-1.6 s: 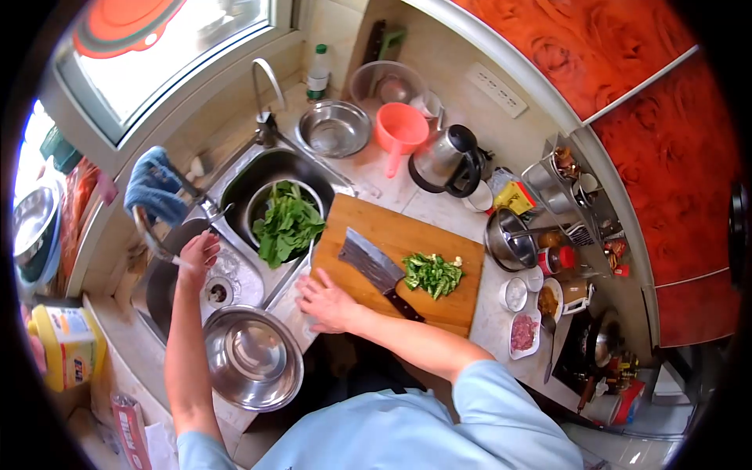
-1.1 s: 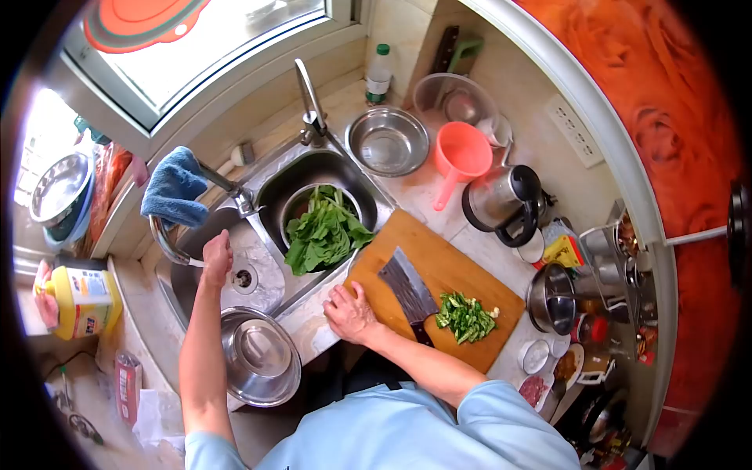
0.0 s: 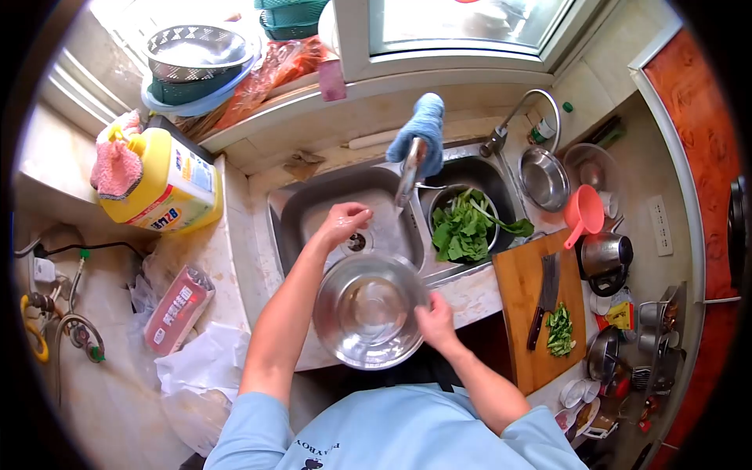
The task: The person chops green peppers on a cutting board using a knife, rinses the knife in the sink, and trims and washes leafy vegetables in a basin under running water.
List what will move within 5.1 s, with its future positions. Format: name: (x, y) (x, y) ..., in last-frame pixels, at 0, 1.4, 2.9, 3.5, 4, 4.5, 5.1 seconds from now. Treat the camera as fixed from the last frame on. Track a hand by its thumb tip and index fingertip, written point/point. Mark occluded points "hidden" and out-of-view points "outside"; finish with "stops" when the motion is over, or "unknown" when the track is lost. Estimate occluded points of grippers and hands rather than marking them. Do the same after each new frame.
large stainless steel bowl: (371, 310) (360, 232) (366, 229) stops
left hand: (370, 212)/(372, 213) (329, 238)/(326, 238) (536, 141)/(522, 126) (460, 215)/(454, 196) (447, 211)/(450, 200) (452, 209)/(444, 201) (461, 211)/(452, 209)
right hand: (419, 306)/(422, 300) (482, 211)/(492, 206) (481, 217)/(481, 219) (470, 218)/(473, 210) (477, 207)/(475, 197) (473, 212)/(469, 213) (467, 214)/(474, 211)

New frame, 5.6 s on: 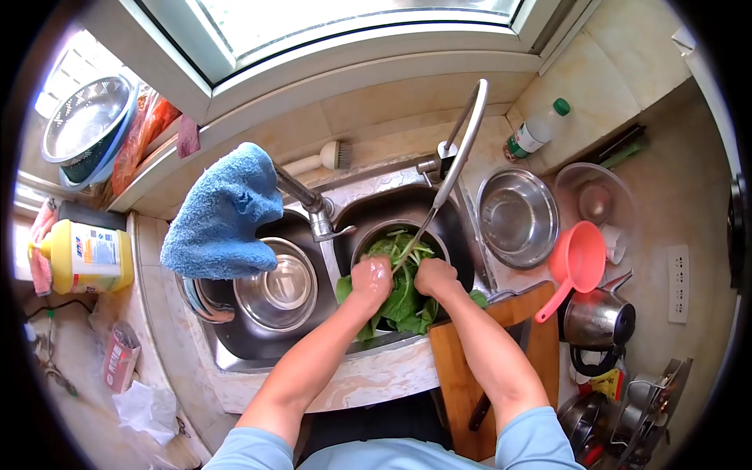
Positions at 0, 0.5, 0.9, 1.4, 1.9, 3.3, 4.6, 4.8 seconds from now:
bunch of leafy greens: (403, 283) (398, 289) (394, 290) (397, 281) (389, 280) (396, 288) (390, 296) (384, 301)
left hand: (384, 271)/(382, 272) (387, 259)/(379, 243) (398, 246)/(387, 228) (383, 266)/(378, 250) (379, 278)/(392, 258) (401, 265)/(399, 248) (391, 281)/(384, 273) (381, 284)/(385, 279)
right hand: (422, 275)/(425, 273) (413, 257)/(413, 239) (408, 241)/(418, 241) (418, 253)/(421, 247) (406, 255)/(407, 260) (406, 256)/(400, 252) (398, 276)/(393, 274) (391, 282)/(385, 282)

